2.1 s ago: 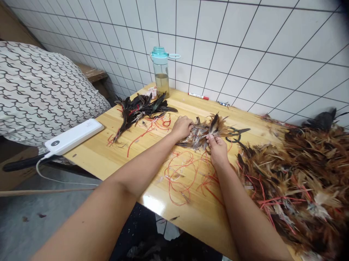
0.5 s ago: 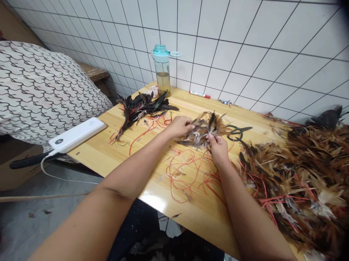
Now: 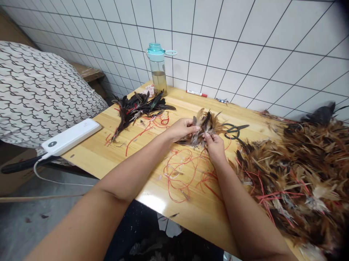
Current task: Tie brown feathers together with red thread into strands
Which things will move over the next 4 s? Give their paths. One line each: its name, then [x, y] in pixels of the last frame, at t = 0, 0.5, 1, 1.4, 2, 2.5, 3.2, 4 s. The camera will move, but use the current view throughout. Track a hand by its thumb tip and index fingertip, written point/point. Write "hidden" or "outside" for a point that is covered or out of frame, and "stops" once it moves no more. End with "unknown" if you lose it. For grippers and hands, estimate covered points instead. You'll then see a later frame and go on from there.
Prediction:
left hand: [203, 129]/[197, 131] [203, 133]/[201, 132] [201, 134]/[200, 131] [203, 136]/[200, 133] [201, 136]/[199, 132] [199, 134]/[199, 135] [199, 136]/[198, 138] [202, 135]/[201, 136]

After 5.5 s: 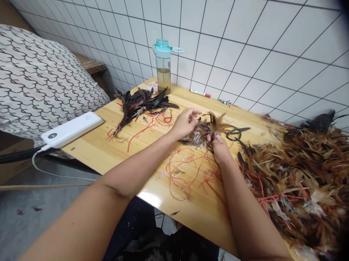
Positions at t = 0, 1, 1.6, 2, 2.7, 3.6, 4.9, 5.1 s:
brown feather bunch: [215, 125] [215, 124] [222, 124] [228, 126] [222, 127] [221, 125] [229, 129] [234, 130]
left hand: [197, 122]/[202, 115] [207, 130]/[207, 128] [204, 126]/[206, 124] [212, 144]/[209, 142] [210, 134]/[208, 135] [215, 137]/[211, 133] [200, 123]/[204, 123] [197, 123]/[200, 123]
right hand: [209, 133]/[209, 141] [209, 133]/[208, 138] [214, 131]/[212, 136] [219, 129]/[216, 136] [213, 132]/[213, 138] [212, 133]/[214, 139] [222, 133]/[218, 141] [227, 132]/[223, 141]

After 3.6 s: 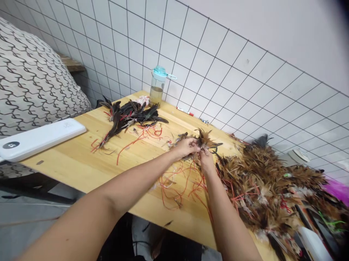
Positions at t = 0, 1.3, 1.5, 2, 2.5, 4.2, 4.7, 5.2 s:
brown feather bunch: [205, 141] [210, 144] [213, 145] [211, 144] [208, 142] [193, 142] stops
left hand: [201, 150]/[197, 147] [189, 138]/[191, 138] [186, 138]/[188, 138] [181, 145]/[182, 145] [197, 145]/[193, 142] [199, 151]/[197, 149] unknown
right hand: [198, 147]/[199, 152] [205, 147]/[202, 154] [208, 147]/[205, 153] [205, 147]/[201, 153] [201, 147]/[197, 154] [193, 154]/[190, 154] [193, 150]/[190, 151] [192, 152]/[191, 155]

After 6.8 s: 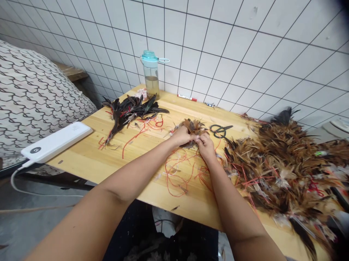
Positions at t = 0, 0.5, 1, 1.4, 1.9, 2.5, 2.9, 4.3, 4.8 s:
brown feather bunch: [195, 128] [197, 128] [200, 127] [202, 127] [201, 130] [216, 126] [217, 127] [202, 129] [202, 129]

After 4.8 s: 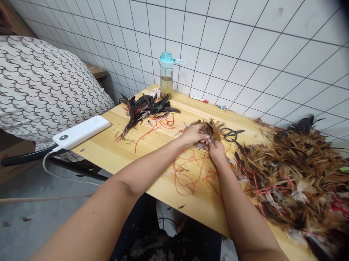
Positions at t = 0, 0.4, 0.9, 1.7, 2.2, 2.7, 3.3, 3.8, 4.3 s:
brown feather bunch: [213, 131] [210, 131] [207, 129] [208, 130] hidden hidden [206, 131] [208, 132] [210, 127]
length of red thread: [144, 135] [144, 135] [144, 135] [144, 135] [150, 130] [178, 150] [190, 154] [194, 141] [202, 147]
left hand: [209, 138]/[209, 135] [212, 143]/[207, 140] [210, 137]/[206, 138] [206, 135]/[204, 132] [149, 134]/[147, 134] [192, 133]/[190, 135] [202, 143]/[200, 144] [202, 132]/[202, 134] [207, 142]/[204, 146]

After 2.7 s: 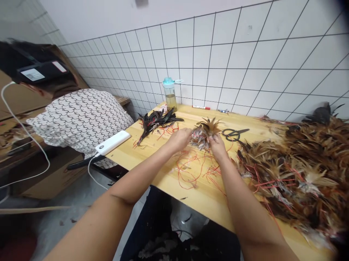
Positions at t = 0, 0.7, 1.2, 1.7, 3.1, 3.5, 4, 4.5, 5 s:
length of red thread: [181, 151] [192, 154] [194, 142] [201, 146] [200, 143] [200, 141] [199, 141] [202, 144] [202, 145]
left hand: [190, 135]/[189, 137] [200, 143]/[200, 144] [199, 133]/[200, 135] [205, 142]/[203, 145] [203, 140]/[202, 141] [201, 134]/[202, 136] [200, 138]/[202, 136] [202, 140]/[205, 140] [202, 141]/[204, 142]

